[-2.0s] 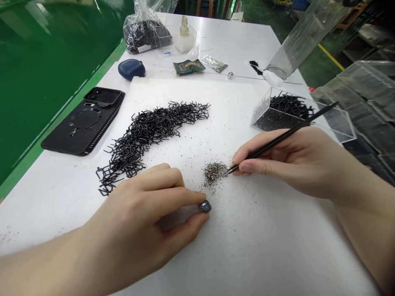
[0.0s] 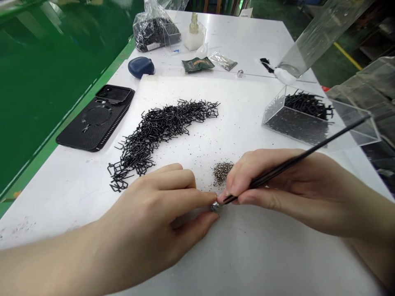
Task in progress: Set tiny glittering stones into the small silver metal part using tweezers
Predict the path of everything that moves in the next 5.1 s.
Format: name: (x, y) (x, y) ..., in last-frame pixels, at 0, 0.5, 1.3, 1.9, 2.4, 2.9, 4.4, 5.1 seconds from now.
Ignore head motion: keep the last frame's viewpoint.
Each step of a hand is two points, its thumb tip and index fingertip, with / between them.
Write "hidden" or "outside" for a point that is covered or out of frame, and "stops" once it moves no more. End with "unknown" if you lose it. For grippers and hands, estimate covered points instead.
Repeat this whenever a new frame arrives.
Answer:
black tweezers: (294, 160) (296, 160) (294, 160) (294, 160) (376, 134) (310, 195) (288, 241) (288, 241)
small silver metal part: (215, 206) (215, 207) (215, 207) (214, 206) (215, 208) (211, 207) (204, 179) (200, 159)
thin bent black piece: hidden hidden hidden hidden hidden hidden (221, 151) (232, 157)
left hand: (203, 202)/(224, 207) (205, 203)/(221, 211) (205, 203)/(221, 211) (205, 202)/(219, 212) (204, 199)/(218, 204) (200, 205)/(216, 206) (211, 196)/(221, 171) (216, 169)/(209, 151)
right hand: (230, 204)/(232, 203) (232, 206)/(233, 203) (229, 203)/(234, 204) (231, 205)/(234, 204) (292, 149)/(304, 135) (294, 165)/(272, 173) (230, 157)/(214, 157) unknown

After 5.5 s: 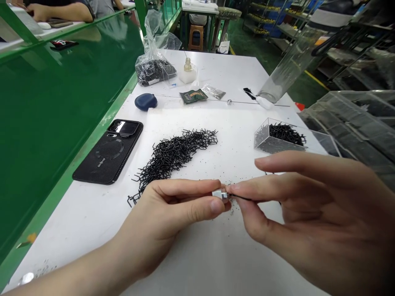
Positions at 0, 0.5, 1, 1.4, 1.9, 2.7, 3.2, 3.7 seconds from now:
small silver metal part: (221, 195) (220, 196) (220, 203) (221, 207) (220, 208) (222, 203) (229, 229) (234, 247)
thin bent black piece: (241, 197) (241, 200) (241, 206) (241, 208) (240, 208) (244, 200) (254, 180) (252, 180)
left hand: (234, 203)/(228, 192) (243, 205)/(230, 196) (246, 214)/(227, 199) (249, 224)/(223, 205) (249, 237)/(224, 204) (250, 211)/(221, 190) (245, 259)/(264, 280) (216, 232)/(260, 205)
right hand: (240, 198)/(259, 172) (237, 193)/(248, 174) (246, 197)/(235, 203) (244, 203)/(241, 215) (241, 205)/(239, 219) (240, 196)/(250, 202) (243, 181)/(256, 181) (242, 183)/(252, 186)

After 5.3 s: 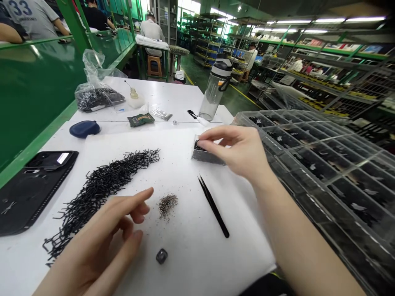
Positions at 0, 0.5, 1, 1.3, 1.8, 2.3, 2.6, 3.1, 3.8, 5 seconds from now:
black tweezers: (214, 206) (214, 206) (224, 204) (226, 165) (199, 168) (200, 171) (200, 171) (199, 172) (191, 181) (191, 188)
small silver metal part: (162, 256) (161, 260) (161, 264) (159, 252) (160, 249) (160, 245) (160, 246) (161, 246) (161, 239) (161, 240)
right hand: (196, 144)/(195, 144) (226, 128)/(220, 129) (207, 198)/(196, 180) (194, 166)/(186, 170) (175, 195)/(171, 201) (179, 200)/(178, 195) (177, 198)/(178, 196) (177, 199)/(175, 196) (167, 216)/(165, 217) (166, 235)/(162, 233)

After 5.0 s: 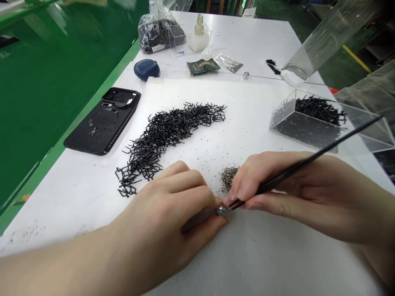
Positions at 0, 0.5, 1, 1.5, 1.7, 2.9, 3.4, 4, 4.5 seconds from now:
black tweezers: (302, 163) (300, 164) (298, 163) (299, 163) (300, 164) (310, 144) (324, 142) (307, 161) (301, 164)
left hand: (218, 207)/(219, 213) (215, 216)/(223, 231) (210, 227)/(221, 225) (211, 217)/(222, 225) (213, 216)/(223, 224) (208, 209)/(225, 212) (217, 210)/(227, 212) stops
right hand: (239, 212)/(240, 209) (238, 212)/(235, 209) (233, 210)/(236, 210) (236, 210)/(238, 210) (235, 210)/(235, 208) (253, 182)/(254, 181) (252, 184)/(257, 189) (242, 214)/(240, 212) (237, 212)/(237, 211)

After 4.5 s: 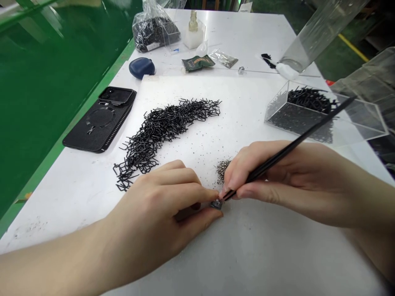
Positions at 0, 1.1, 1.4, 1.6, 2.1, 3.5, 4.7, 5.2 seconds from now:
black tweezers: (288, 150) (294, 176) stops
small silver metal part: (216, 204) (215, 202) (214, 200) (213, 201) (214, 202) (210, 171) (210, 173) (211, 184)
thin bent black piece: hidden hidden hidden (213, 108) (225, 100) (240, 174) (237, 179) (239, 190)
left hand: (213, 202)/(220, 202) (208, 198)/(212, 202) (208, 202)/(214, 200) (208, 204)/(218, 201) (209, 206)/(219, 206) (233, 182)/(216, 160) (244, 188)/(221, 167) (245, 210)/(218, 178)
right hand: (230, 201)/(229, 199) (297, 153)/(268, 163) (271, 113)/(243, 115) (219, 109)/(209, 110) (229, 111)/(210, 100) (233, 169)/(256, 168) (237, 174)/(246, 181) (240, 184)/(248, 195)

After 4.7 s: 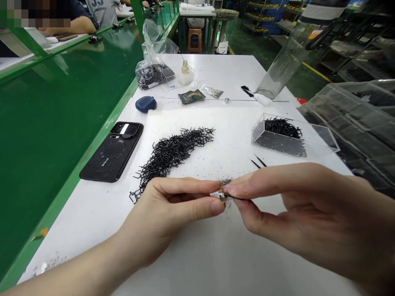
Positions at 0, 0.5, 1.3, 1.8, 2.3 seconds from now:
small silver metal part: (218, 195) (221, 203) (222, 210) (222, 206) (222, 204)
thin bent black piece: (238, 197) (241, 206) (240, 210) (241, 206) (241, 205)
left hand: (243, 205)/(226, 189) (246, 220)/(225, 198) (248, 232)/(226, 200) (244, 226)/(225, 199) (245, 226)/(224, 198)
right hand: (238, 192)/(244, 199) (241, 200)/(247, 209) (243, 205)/(254, 222) (237, 204)/(250, 210) (239, 202)/(252, 209)

